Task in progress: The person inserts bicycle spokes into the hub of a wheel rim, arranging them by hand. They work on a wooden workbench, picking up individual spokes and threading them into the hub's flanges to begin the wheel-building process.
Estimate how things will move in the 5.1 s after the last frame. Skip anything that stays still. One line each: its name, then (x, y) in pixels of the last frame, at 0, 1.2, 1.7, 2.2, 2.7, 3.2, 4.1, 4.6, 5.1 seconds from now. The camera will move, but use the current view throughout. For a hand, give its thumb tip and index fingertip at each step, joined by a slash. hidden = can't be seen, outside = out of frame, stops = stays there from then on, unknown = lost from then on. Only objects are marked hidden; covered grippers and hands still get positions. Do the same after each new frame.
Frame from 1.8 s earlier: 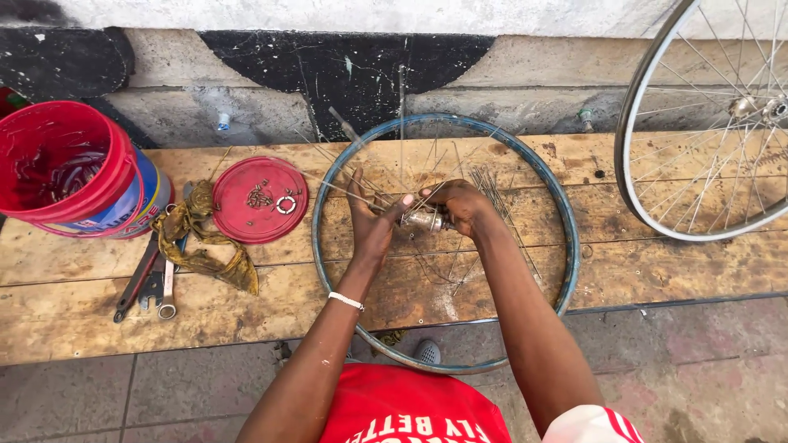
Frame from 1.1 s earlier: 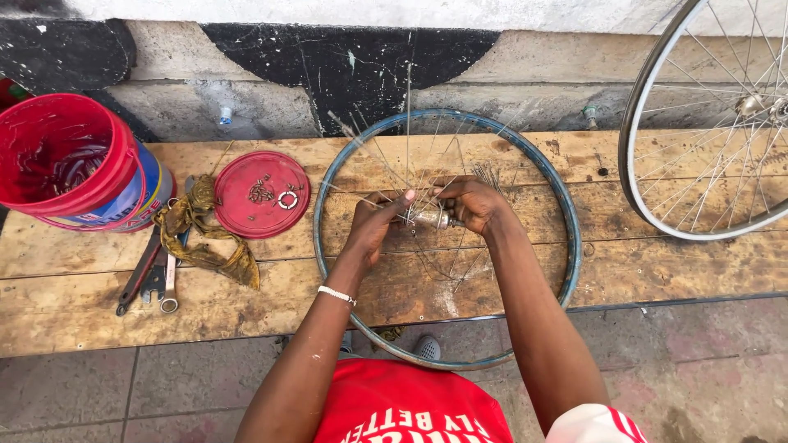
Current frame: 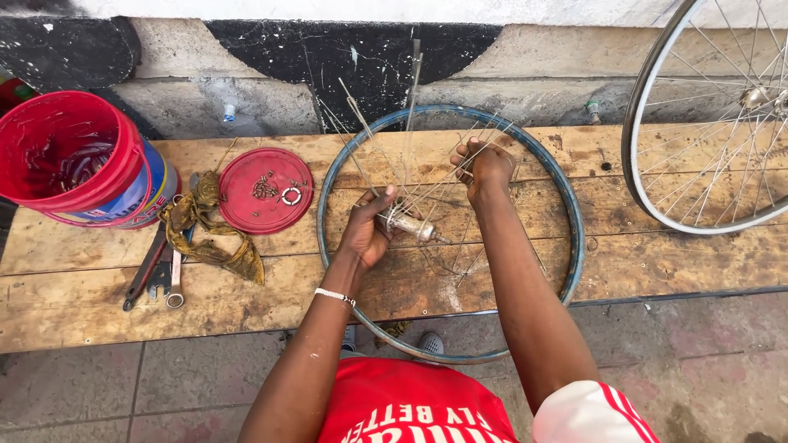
silver wheel hub with spokes: (410, 225) (414, 193) (412, 192) (429, 195) (448, 194) (467, 202) (478, 197) (458, 190) (447, 193)
thin metal spoke: hidden (480, 208) (486, 210) (427, 203) (372, 198) (394, 202) (392, 188) hidden hidden
left hand: (393, 193)/(387, 195) (384, 174)/(384, 177) (385, 173)/(383, 172) (403, 177)/(401, 176) (391, 170)/(393, 170) (360, 166)/(356, 160) (329, 171)/(325, 159) (383, 183)/(381, 168) (391, 164)/(394, 160)
right hand: (475, 140)/(475, 144) (488, 183)/(469, 191) (502, 189)/(502, 190) (469, 191)/(455, 189) (455, 188)/(460, 174) (472, 192)/(477, 178) (491, 191)/(491, 175) (480, 179)/(481, 170) (474, 178)/(474, 176)

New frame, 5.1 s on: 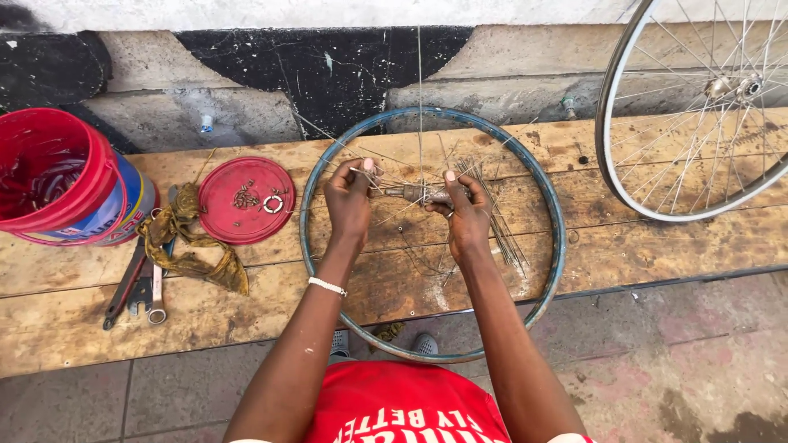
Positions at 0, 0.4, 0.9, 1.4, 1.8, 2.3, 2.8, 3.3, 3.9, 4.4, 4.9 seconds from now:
silver wheel hub with spokes: (426, 193) (428, 192) (437, 197) (437, 197) (436, 189) (435, 179) (433, 171) (441, 165) (440, 165) (432, 165) (433, 163)
left hand: (368, 167)/(371, 163) (370, 165)/(364, 168) (386, 181)/(377, 162) (417, 199)/(418, 173) (419, 184)/(415, 177) (414, 168)/(413, 168) (409, 169)/(411, 167) (427, 187)/(422, 161) (416, 160)/(420, 159) (404, 160)/(410, 160) (402, 158)/(411, 158)
right hand: (451, 177)/(452, 175) (450, 173)/(459, 186) (470, 185)/(463, 184) (456, 170)/(451, 165) (453, 157)/(457, 149) (471, 168)/(471, 176) (476, 158)/(471, 163) (472, 156)/(470, 161) (469, 162)/(477, 159) (507, 147)/(489, 153) (473, 148)/(499, 136)

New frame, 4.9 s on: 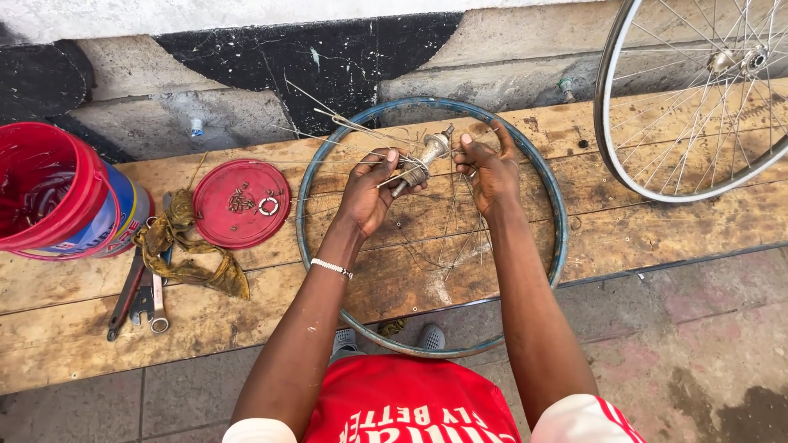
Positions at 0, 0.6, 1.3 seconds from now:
silver wheel hub with spokes: (426, 158) (436, 157) (428, 177)
thin metal spoke: (475, 203) (453, 209) (435, 174)
left hand: (394, 155)/(404, 154) (408, 153)/(416, 151) (420, 163)/(423, 163)
right hand: (467, 140)/(494, 125) (476, 146)/(466, 144) (425, 175)/(411, 173)

